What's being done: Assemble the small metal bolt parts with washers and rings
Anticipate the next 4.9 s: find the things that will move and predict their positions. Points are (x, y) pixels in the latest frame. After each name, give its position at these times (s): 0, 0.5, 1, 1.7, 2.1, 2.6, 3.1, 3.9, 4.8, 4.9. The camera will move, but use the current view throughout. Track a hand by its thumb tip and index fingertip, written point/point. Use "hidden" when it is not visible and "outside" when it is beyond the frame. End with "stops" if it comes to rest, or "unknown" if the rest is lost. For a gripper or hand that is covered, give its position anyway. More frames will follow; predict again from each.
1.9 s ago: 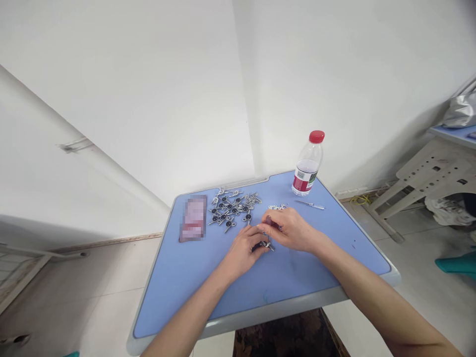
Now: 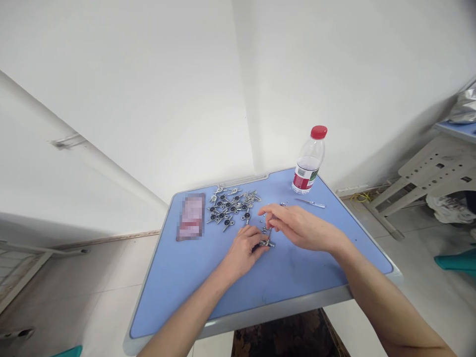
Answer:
right hand: (275, 221)/(261, 220) (271, 220)/(254, 215) (268, 223)/(256, 222) (268, 223)/(252, 218) (266, 222)/(256, 217) (270, 222)/(256, 218) (267, 220)/(266, 222) (262, 225)/(264, 226) (271, 221)/(257, 214) (273, 223)/(253, 212)

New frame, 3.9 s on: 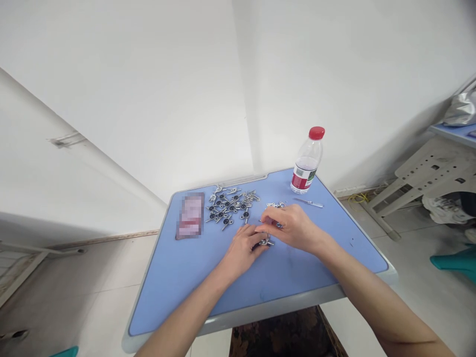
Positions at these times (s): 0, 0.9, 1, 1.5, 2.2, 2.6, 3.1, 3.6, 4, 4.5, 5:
right hand: (260, 224)/(263, 225) (269, 220)/(255, 213) (271, 222)/(251, 211) (264, 223)/(256, 222) (269, 226)/(249, 217) (258, 225)/(250, 225) (259, 222)/(253, 227) (263, 220)/(251, 217) (264, 224)/(248, 219) (260, 222)/(257, 229) (262, 210)/(271, 214)

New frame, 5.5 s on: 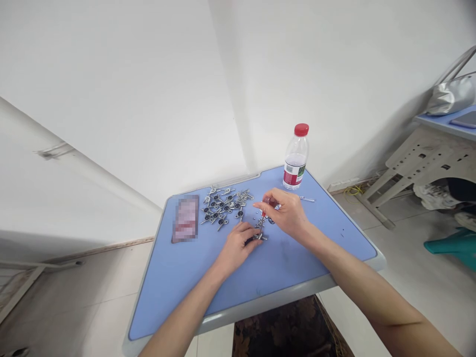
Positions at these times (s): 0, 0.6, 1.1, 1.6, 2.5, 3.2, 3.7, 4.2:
red-handled screwdriver: (264, 215) (268, 211) (273, 206) (271, 207) (269, 209) (272, 203) (270, 202) (268, 207)
small metal bolt part with black wheel: (258, 237) (254, 233) (258, 239) (258, 240) (255, 238) (254, 244) (252, 235) (247, 232)
left hand: (262, 239)/(265, 234) (257, 235)/(261, 231) (259, 243)/(265, 236) (261, 244)/(265, 237) (257, 241)/(259, 236) (256, 245)/(255, 242) (248, 238)/(253, 234) (244, 236)/(248, 232)
right hand: (256, 202)/(266, 207) (265, 188)/(273, 196) (275, 180)/(279, 190) (274, 181)/(278, 190) (270, 185)/(276, 192) (272, 181)/(279, 188) (271, 183)/(276, 189) (273, 185)/(276, 190)

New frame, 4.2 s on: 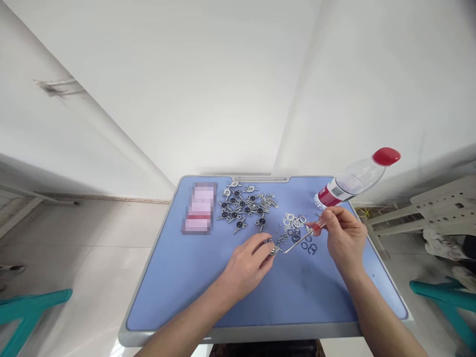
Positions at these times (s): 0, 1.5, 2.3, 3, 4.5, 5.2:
red-handled screwdriver: (309, 233) (314, 228) (318, 228) (299, 232) (299, 233) (292, 242)
small metal bolt part with black wheel: (273, 249) (276, 251) (275, 256) stops
left hand: (268, 252)/(275, 250) (275, 255)/(281, 251) (277, 259)/(279, 256) stops
right hand: (324, 211)/(323, 216) (333, 208)/(332, 212) (332, 208)/(331, 213) (300, 212)/(305, 220) (298, 216)/(306, 222) (293, 247)/(288, 239)

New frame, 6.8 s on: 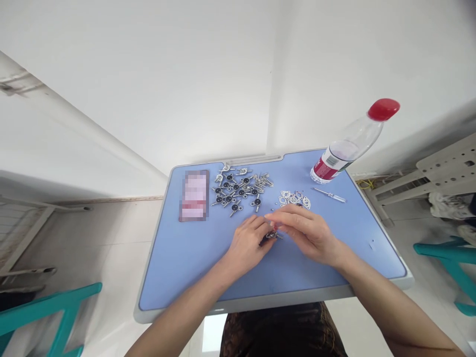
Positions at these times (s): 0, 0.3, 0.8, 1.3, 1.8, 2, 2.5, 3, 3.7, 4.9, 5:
red-handled screwdriver: (276, 224) (278, 222) (287, 219) (287, 219) (285, 219) (283, 221) (281, 221) (283, 223) (282, 227) (284, 234) (284, 233)
right hand: (284, 228)/(266, 218) (288, 224)/(270, 212) (294, 217)/(281, 208) (292, 220)/(280, 212) (288, 222)/(278, 216) (283, 225)/(275, 215) (284, 222)/(271, 211) (287, 226)/(272, 214) (289, 227)/(270, 220) (285, 227)/(272, 224) (283, 227)/(273, 226)

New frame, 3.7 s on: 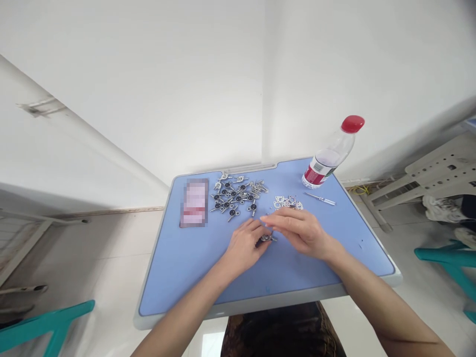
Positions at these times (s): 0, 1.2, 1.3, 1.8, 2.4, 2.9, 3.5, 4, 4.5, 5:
red-handled screwdriver: (274, 226) (275, 232) (275, 231) (276, 230) (276, 236) (276, 232) (274, 232) (273, 235) stops
right hand: (280, 226)/(263, 219) (276, 226)/(264, 223) (275, 226)/(265, 225) (276, 224)/(266, 218) (277, 229)/(262, 218) (267, 223)/(267, 217) (273, 222)/(266, 216) (267, 227)/(267, 225) (276, 230)/(265, 226) (272, 233)/(260, 223)

